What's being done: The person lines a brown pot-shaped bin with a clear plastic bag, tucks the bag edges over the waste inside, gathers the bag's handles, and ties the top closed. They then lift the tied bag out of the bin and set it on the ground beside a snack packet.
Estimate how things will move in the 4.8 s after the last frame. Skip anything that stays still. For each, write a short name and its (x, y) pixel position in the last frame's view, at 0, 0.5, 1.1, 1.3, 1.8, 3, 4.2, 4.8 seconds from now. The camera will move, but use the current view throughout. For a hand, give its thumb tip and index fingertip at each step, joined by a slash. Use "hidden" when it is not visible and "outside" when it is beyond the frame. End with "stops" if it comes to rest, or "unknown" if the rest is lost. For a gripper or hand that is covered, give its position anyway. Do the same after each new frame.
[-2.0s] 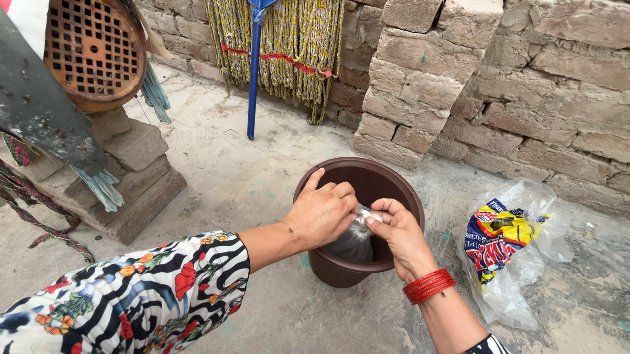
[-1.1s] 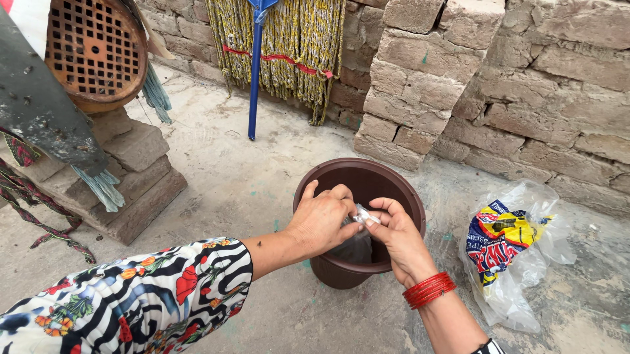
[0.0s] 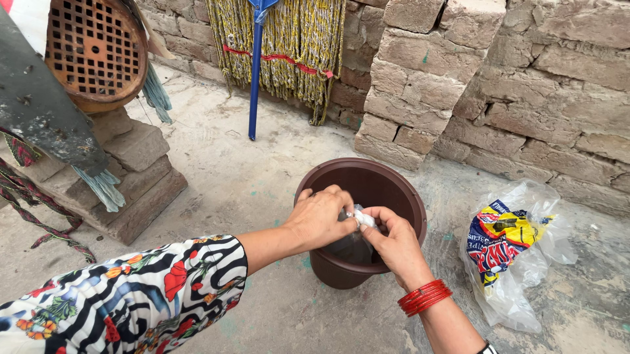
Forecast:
clear plastic bag of waste: (352, 245) (352, 245) (352, 244) (352, 243) (358, 228) (354, 227) (351, 224) (354, 213)
left hand: (351, 226)/(343, 218) (354, 226)/(352, 213) (352, 231)/(349, 217) (350, 232)/(349, 218) (357, 222)/(353, 210) (353, 213)/(366, 188) (349, 193)/(355, 184) (361, 173)/(365, 158)
right hand: (363, 228)/(359, 218) (363, 227)/(362, 217) (361, 229)/(363, 219) (363, 227)/(364, 213) (396, 204)/(392, 195) (377, 201)/(378, 162) (368, 200)/(376, 187) (381, 176)/(388, 165)

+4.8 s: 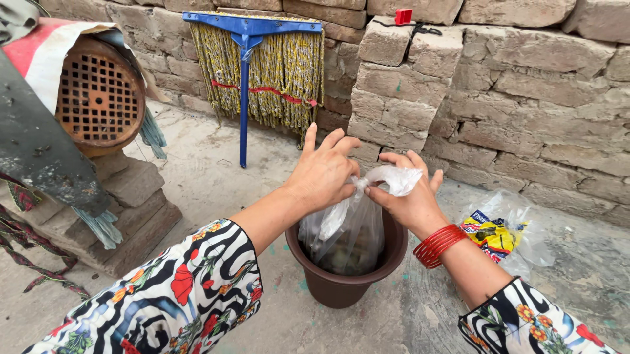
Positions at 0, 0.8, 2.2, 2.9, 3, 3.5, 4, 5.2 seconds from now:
clear plastic bag of waste: (345, 231) (357, 207) (450, 229) (432, 264) (422, 269) (409, 279) (404, 282) (404, 282)
brown pot-shaped bin: (345, 246) (345, 246) (345, 246) (345, 246) (345, 246) (345, 246) (345, 246) (295, 221)
left hand: (348, 193)/(351, 179) (369, 154)/(371, 140) (492, 171)/(493, 157) (451, 225)/(450, 211) (438, 237)/(438, 224) (414, 252)/(418, 235) (356, 217)/(357, 199) (256, 192)/(249, 190)
right hand: (367, 195)/(373, 184) (391, 156)/(396, 143) (514, 171)/(516, 150) (467, 224)/(471, 212) (454, 236)/(457, 225) (439, 252)/(440, 238) (408, 243)/(398, 214) (352, 246)/(336, 231)

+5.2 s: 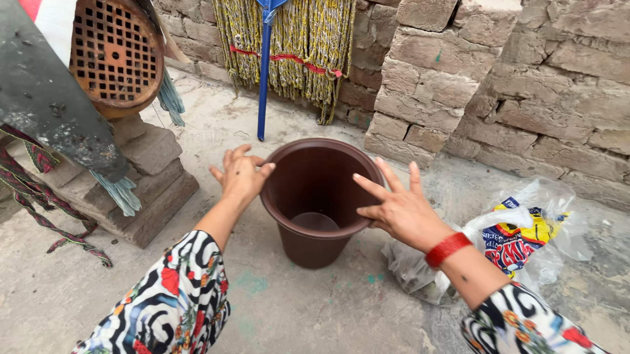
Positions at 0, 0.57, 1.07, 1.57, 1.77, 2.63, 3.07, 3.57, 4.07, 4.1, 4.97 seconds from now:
clear plastic bag of waste: (421, 269) (421, 269) (421, 269) (421, 269) (421, 269) (430, 274) (433, 269) (436, 272) (434, 267) (435, 267) (426, 269)
brown pot-shaped bin: (319, 200) (303, 195) stops
left hand: (275, 167)/(268, 165) (258, 167)/(249, 164) (336, 148)/(321, 132) (435, 211)/(435, 198) (434, 230)/(447, 213) (429, 249)/(432, 231) (409, 241)/(440, 228) (421, 265)/(422, 255) (423, 235)/(424, 224) (424, 232)/(424, 222) (418, 220)/(413, 213)
right hand: (374, 229)/(358, 212) (356, 219)/(341, 200) (421, 211)/(415, 190) (474, 236)/(471, 216) (473, 240)/(472, 218) (446, 252)/(449, 237) (459, 252)/(457, 218) (461, 239)/(461, 227) (474, 238)/(478, 217) (475, 236)/(479, 215) (463, 246)/(468, 229)

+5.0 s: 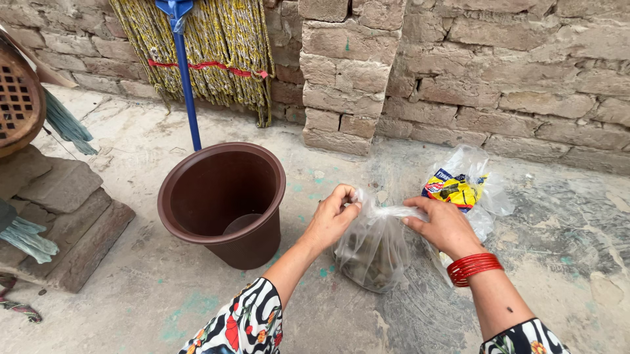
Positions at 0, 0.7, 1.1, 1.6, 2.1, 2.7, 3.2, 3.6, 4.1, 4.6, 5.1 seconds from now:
left hand: (359, 204)/(355, 199) (375, 218)/(349, 222) (360, 230)/(351, 220) (355, 219)/(348, 203) (355, 215)/(352, 209) (374, 215)/(369, 210) (377, 212)/(375, 208) (374, 215)/(370, 208) (370, 209)/(369, 207) (373, 214)/(373, 198) (350, 201)/(355, 189)
right hand: (404, 221)/(408, 204) (399, 217)/(399, 209) (400, 211)/(400, 205) (400, 215)/(406, 203) (376, 235)/(376, 215) (384, 211)/(387, 208) (387, 207)/(391, 209) (386, 214)/(391, 216) (382, 213)/(390, 208) (388, 216)/(393, 211) (397, 230)/(398, 202)

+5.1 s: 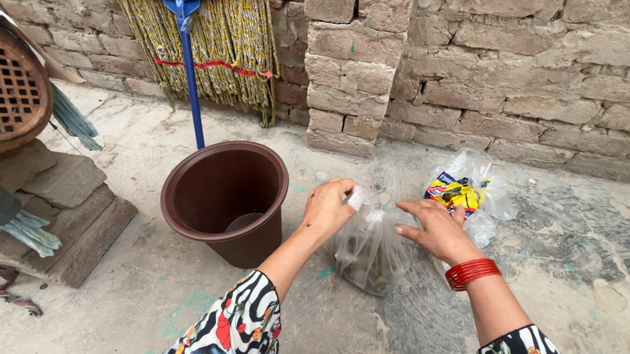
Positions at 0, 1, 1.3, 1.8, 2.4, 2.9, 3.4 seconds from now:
clear plastic bag of waste: (373, 252) (372, 250) (371, 250) (363, 247) (355, 246) stops
left hand: (352, 203)/(357, 190) (363, 210)/(371, 194) (361, 208)/(365, 191) (358, 196)/(360, 186) (353, 198)/(356, 186) (351, 202)/(360, 189) (348, 209)/(342, 195)
right hand: (399, 233)/(400, 204) (390, 199)/(389, 195) (375, 199)/(373, 189) (384, 186)/(383, 180) (388, 191)/(378, 189) (387, 191)/(385, 183) (407, 203)/(403, 197)

